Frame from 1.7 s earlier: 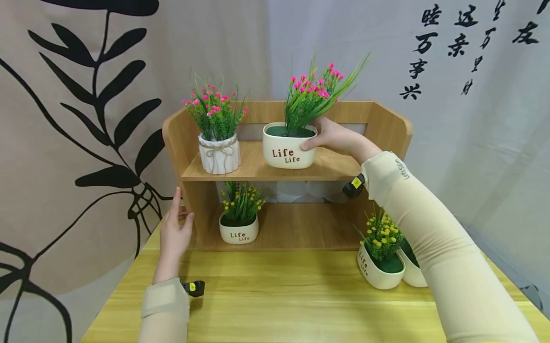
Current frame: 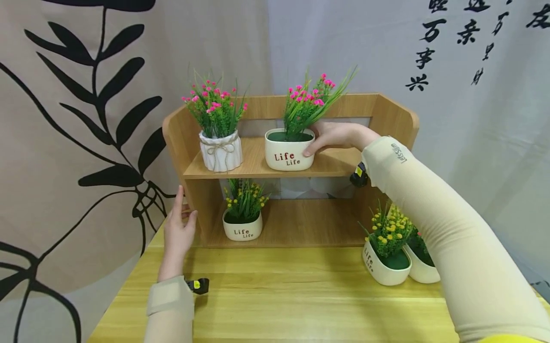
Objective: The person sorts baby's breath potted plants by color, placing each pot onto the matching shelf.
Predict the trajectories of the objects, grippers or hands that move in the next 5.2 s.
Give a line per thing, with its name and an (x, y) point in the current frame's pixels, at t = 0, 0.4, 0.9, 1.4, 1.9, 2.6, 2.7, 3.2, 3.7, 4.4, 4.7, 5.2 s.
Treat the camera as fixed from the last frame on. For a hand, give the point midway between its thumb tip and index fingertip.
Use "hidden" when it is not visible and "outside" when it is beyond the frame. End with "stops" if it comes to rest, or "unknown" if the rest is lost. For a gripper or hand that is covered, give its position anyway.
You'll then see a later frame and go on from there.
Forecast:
yellow flowers in oval cream pot: (388, 252) (388, 252) (388, 252) (388, 252) (388, 252) (388, 252) (388, 252) (384, 249) (386, 250) (377, 254) (367, 252) (347, 252)
right hand: (292, 142) (313, 153) (337, 202) (322, 281) (362, 270) (394, 253) (392, 253) (385, 251) (387, 253) (380, 259) (370, 260) (350, 263)

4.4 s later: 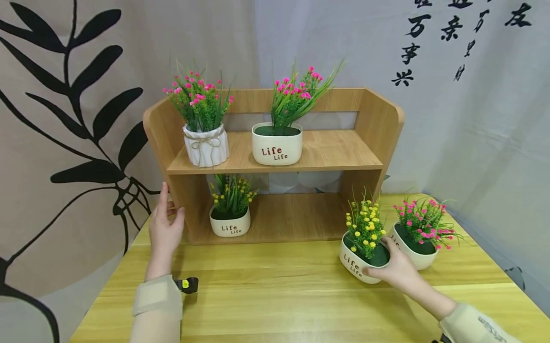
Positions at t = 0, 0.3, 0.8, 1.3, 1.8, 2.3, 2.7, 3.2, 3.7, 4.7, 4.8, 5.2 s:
yellow flowers in oval cream pot: (364, 248) (355, 246) (335, 247) (313, 251) (299, 237) (294, 224) (291, 216) (290, 210) stops
right hand: (366, 253) (357, 254) (338, 257) (318, 256) (301, 244) (294, 231) (292, 221) (292, 212) (290, 210) (305, 214) (311, 216) (343, 211)

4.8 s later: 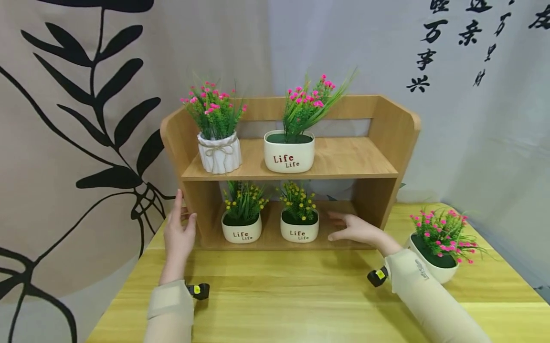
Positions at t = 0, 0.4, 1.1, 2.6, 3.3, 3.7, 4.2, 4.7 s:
pink flowers in oval cream pot: (434, 252) (434, 252) (434, 252) (434, 252) (431, 244) (432, 241) (433, 242) (437, 234)
right hand: (323, 223) (356, 219) (517, 204) unknown

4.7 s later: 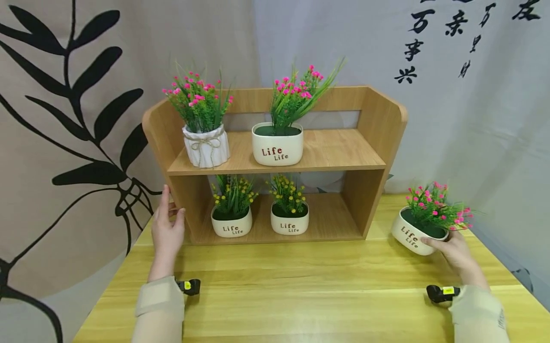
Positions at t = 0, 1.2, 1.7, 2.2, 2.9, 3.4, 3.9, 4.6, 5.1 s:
pink flowers in oval cream pot: (423, 224) hidden hidden (396, 148) (362, 139) (352, 136) (348, 132) (345, 127) (343, 126)

